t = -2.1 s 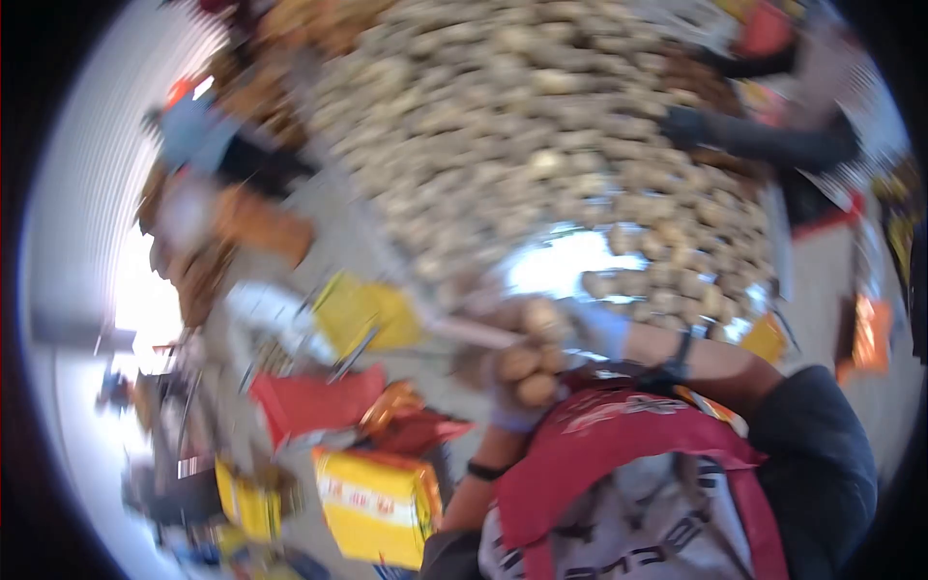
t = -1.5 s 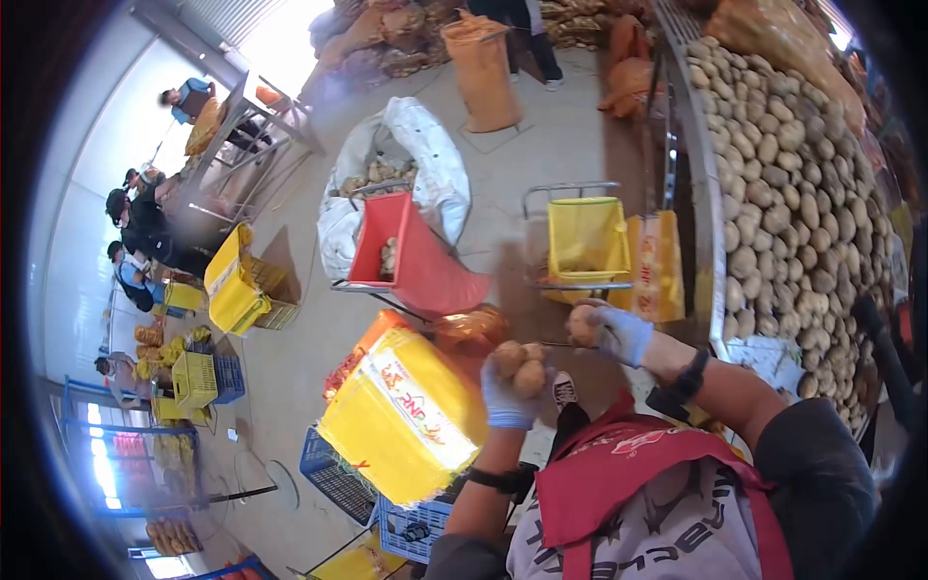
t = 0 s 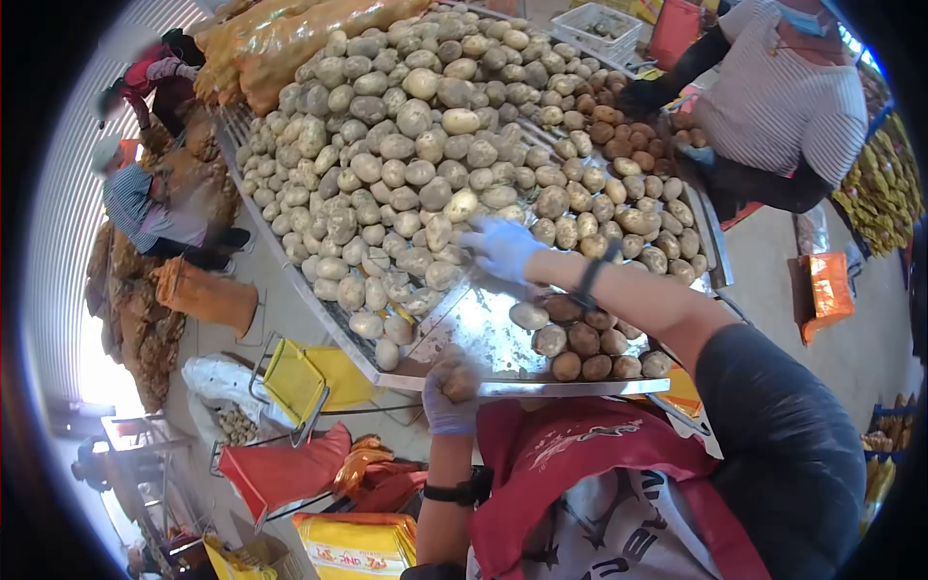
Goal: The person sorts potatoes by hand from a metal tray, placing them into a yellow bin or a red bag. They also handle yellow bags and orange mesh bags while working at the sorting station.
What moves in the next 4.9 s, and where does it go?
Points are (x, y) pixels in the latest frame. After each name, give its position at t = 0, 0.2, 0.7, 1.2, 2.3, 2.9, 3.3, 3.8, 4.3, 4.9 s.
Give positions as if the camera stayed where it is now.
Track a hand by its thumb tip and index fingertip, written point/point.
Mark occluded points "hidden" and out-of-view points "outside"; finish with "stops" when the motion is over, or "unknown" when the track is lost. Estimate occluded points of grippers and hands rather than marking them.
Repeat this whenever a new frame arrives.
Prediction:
round brown potato: (460, 383) (468, 394) (448, 354) (448, 354) hidden hidden hidden hidden hidden hidden
pale oval potato: hidden hidden (501, 370) (524, 380) hidden hidden hidden hidden hidden hidden
pale oval potato: hidden hidden (501, 248) (516, 341) hidden hidden hidden hidden hidden hidden
large pale oval potato: hidden hidden hidden hidden hidden hidden hidden (411, 301) (396, 331) (415, 334)
left hand: (443, 373)/(451, 359) (450, 380)/(453, 363) (486, 332)/(494, 335) (520, 349)/(511, 323) (261, 453)/(263, 448) (331, 319)/(321, 304) (361, 283)/(360, 277) (380, 283)/(394, 270) (357, 312)/(388, 297) (424, 317)/(419, 311)
right hand: (478, 262)/(463, 243) (450, 267)/(434, 252) (503, 260)/(500, 236) (493, 309)/(488, 305) (340, 424)/(327, 415) (374, 323)/(359, 308) (421, 198)/(406, 175) (429, 286)/(432, 301) (411, 348)/(408, 301) (432, 325)/(428, 297)

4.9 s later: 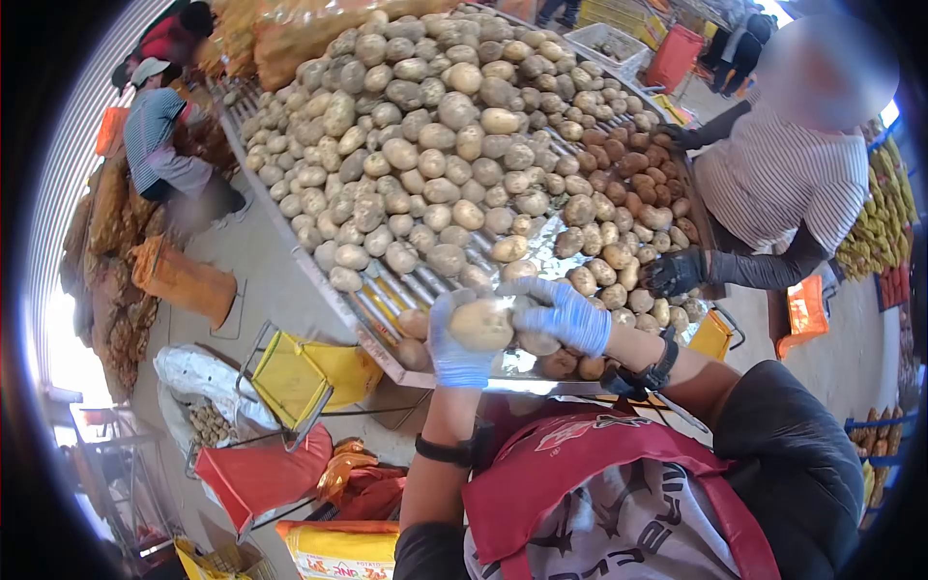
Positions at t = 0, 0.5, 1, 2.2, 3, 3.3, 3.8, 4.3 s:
large pale oval potato: (480, 325) (564, 280) hidden hidden hidden hidden hidden hidden
round tan potato: hidden hidden (428, 386) (357, 391) (319, 415) (277, 408) hidden hidden
round pale potato: hidden hidden hidden (335, 360) (293, 391) (260, 400) hidden hidden
pair of pale potatoes: hidden hidden hidden hidden (318, 368) (264, 379) hidden hidden
left hand: (486, 308)/(478, 302) (527, 311)/(534, 301) (411, 352)/(420, 351) (306, 371)/(347, 349) (271, 398)/(295, 372) (249, 409)/(264, 403) (301, 400)/(307, 387) (313, 440)/(324, 432)
right hand: (515, 313)/(498, 287) (528, 319)/(518, 283) (460, 231)/(463, 220) (385, 302)/(377, 289) (317, 387)/(305, 355) (271, 364)/(280, 349) (369, 274)/(365, 265) (344, 354)/(330, 337)

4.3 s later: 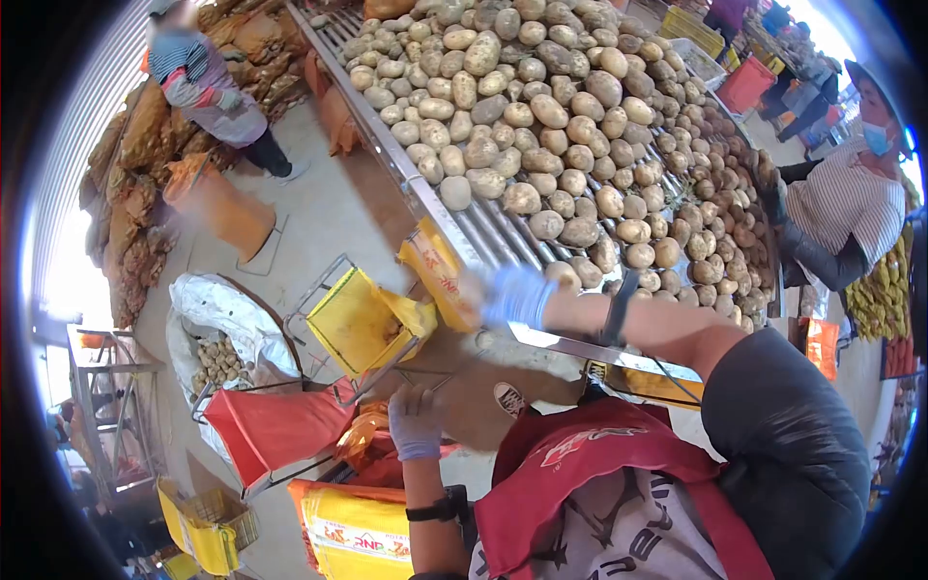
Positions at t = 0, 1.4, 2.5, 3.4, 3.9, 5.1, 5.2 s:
large smooth yellow potato: hidden hidden hidden hidden (572, 285) (709, 287) (715, 286)
left hand: (395, 397)/(410, 390) (539, 249)/(572, 254) (574, 265)/(562, 250) (510, 222)/(499, 210) (562, 280)/(592, 277) (716, 282)/(706, 276) (700, 269)/(706, 274)
right hand: (478, 301)/(463, 280) (559, 229)/(544, 221) (586, 253)/(583, 215) (611, 307)/(597, 286) (584, 269)/(565, 265) (722, 306)/(709, 258) (732, 306)/(717, 263)

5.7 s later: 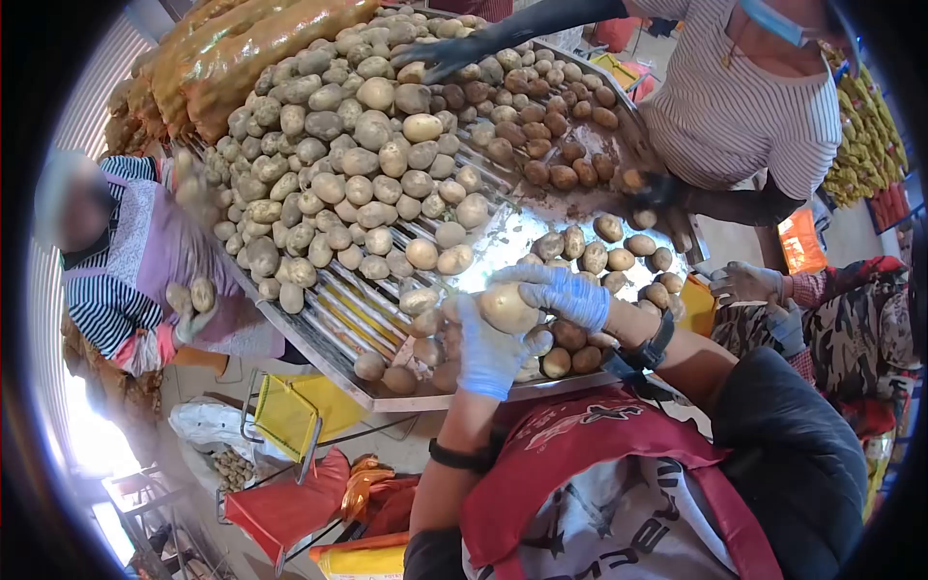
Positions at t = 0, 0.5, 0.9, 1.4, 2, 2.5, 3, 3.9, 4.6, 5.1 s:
large smooth yellow potato: (509, 307) (490, 320) hidden hidden hidden hidden hidden hidden hidden hidden
small yellowish potato: hidden hidden hidden hidden (441, 276) (480, 365) (485, 373) (495, 388) (475, 415) (453, 461)
left hand: (457, 292)/(516, 286) (487, 322)/(498, 320) (447, 303)/(411, 281) (562, 297)/(566, 280) (457, 283)/(442, 266) (481, 343)/(472, 334) (560, 295)/(559, 289) (490, 364)/(487, 357) (461, 389)/(454, 383) (432, 444)/(424, 439)
right hand: (525, 294)/(495, 284) (471, 339)/(468, 306) (448, 276)/(441, 257) (580, 269)/(568, 261) (545, 350)/(523, 346) (540, 288)/(533, 274) (598, 267)/(595, 247) (507, 208)/(506, 192) (490, 214)/(488, 203) (466, 216)/(461, 206)

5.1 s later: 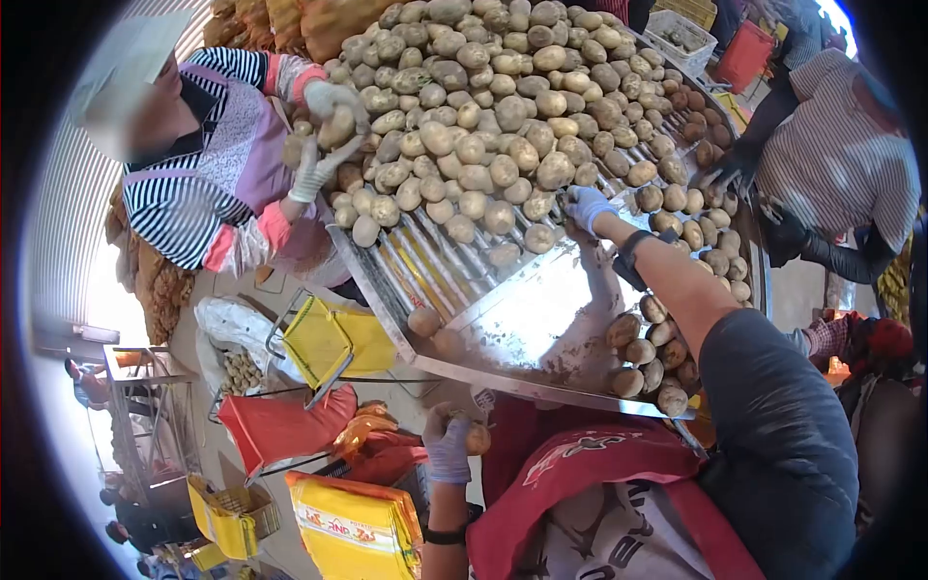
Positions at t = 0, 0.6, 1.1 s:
small yellowish potato: (476, 439) (369, 420) (345, 438)
left hand: (463, 417)/(457, 409) (361, 396)/(359, 389) (332, 421)/(332, 413)
right hand: (565, 208)/(563, 197) (480, 281)/(485, 265) (460, 292)/(460, 285)

